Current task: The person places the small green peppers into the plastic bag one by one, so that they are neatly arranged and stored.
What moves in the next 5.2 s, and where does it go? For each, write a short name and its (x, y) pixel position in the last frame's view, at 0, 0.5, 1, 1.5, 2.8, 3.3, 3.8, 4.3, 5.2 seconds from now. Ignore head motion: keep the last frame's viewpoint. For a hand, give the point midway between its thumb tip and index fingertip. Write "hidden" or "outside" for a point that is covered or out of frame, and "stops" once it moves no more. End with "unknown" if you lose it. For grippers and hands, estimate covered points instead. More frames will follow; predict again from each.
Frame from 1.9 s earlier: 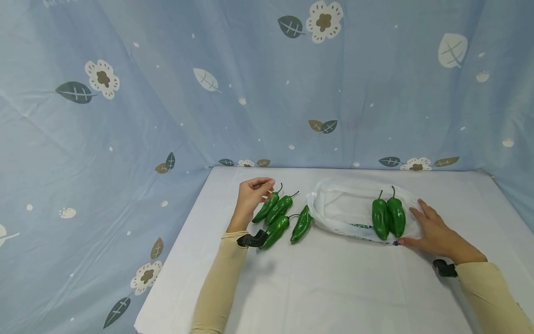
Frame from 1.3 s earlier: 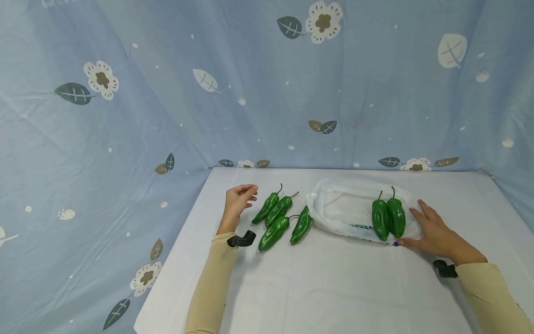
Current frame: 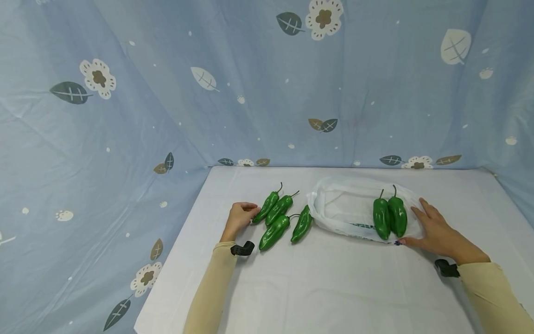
small green pepper: (266, 206) (266, 206) (267, 205) (269, 207) (263, 205) (265, 202) (268, 198) (276, 196) (297, 191)
left hand: (256, 209) (258, 211) (260, 211) (262, 211) (257, 207) (258, 205) (262, 200) (269, 198) (290, 194)

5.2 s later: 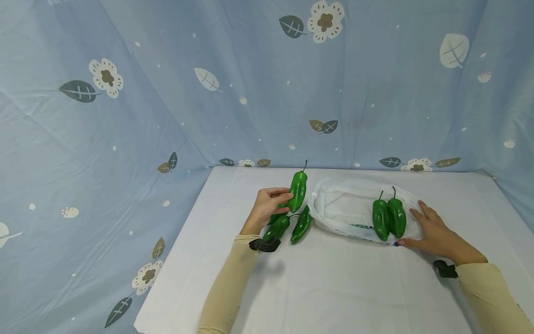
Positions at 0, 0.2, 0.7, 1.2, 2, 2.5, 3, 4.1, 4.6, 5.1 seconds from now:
small green pepper: (297, 190) (302, 190) (311, 189) (321, 189) (336, 192) (344, 196) (350, 200) (361, 206) (363, 209) (364, 211)
left hand: (290, 193) (295, 192) (305, 191) (314, 192) (330, 195) (339, 198) (345, 202) (357, 209) (360, 212) (361, 214)

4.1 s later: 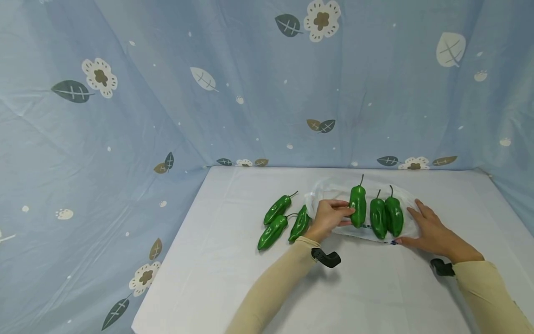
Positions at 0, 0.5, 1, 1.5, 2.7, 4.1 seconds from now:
small green pepper: (358, 206) (361, 209) (362, 211) (363, 214) stops
left hand: (354, 208) (357, 211) (359, 214) (360, 217) (360, 218) (351, 203)

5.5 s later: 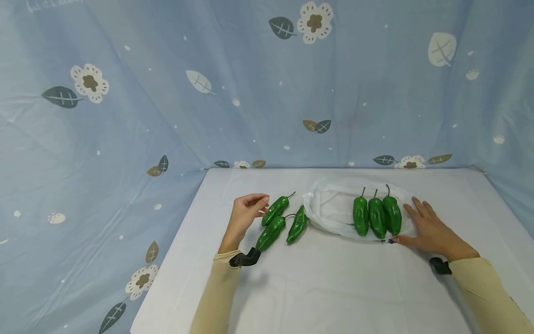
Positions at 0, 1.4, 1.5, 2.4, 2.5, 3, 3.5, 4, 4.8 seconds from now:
small green pepper: (270, 233) (270, 233) (270, 233) (271, 234) (271, 234) (272, 237) (273, 234) (274, 229) (279, 221)
left hand: (267, 198) (259, 228) (260, 229) (264, 237) (265, 237) (265, 239) (265, 236) (268, 232) (272, 225)

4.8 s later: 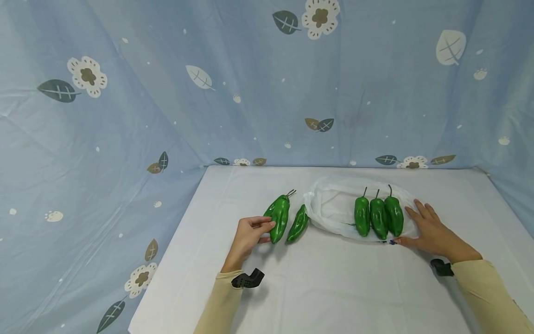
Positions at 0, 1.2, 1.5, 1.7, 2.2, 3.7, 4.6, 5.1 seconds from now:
small green pepper: (279, 220) (294, 212) (298, 211) (300, 210) (307, 207) (324, 209) (331, 211) (334, 209)
left hand: (272, 224) (287, 214) (292, 213) (293, 212) (301, 209) (319, 212) (326, 214) (330, 212)

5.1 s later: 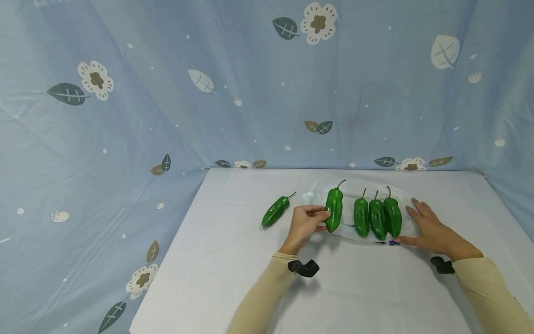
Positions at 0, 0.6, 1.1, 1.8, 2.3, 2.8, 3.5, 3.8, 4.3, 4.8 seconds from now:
small green pepper: (334, 210) (341, 209) (342, 209) (343, 210) (344, 209) (345, 208) (346, 209) (347, 211) stops
left hand: (330, 212) (337, 211) (337, 212) (339, 213) (340, 211) (341, 211) (343, 212) (343, 213) stops
right hand: (403, 226) (405, 224) (418, 212) (423, 211) (421, 208) stops

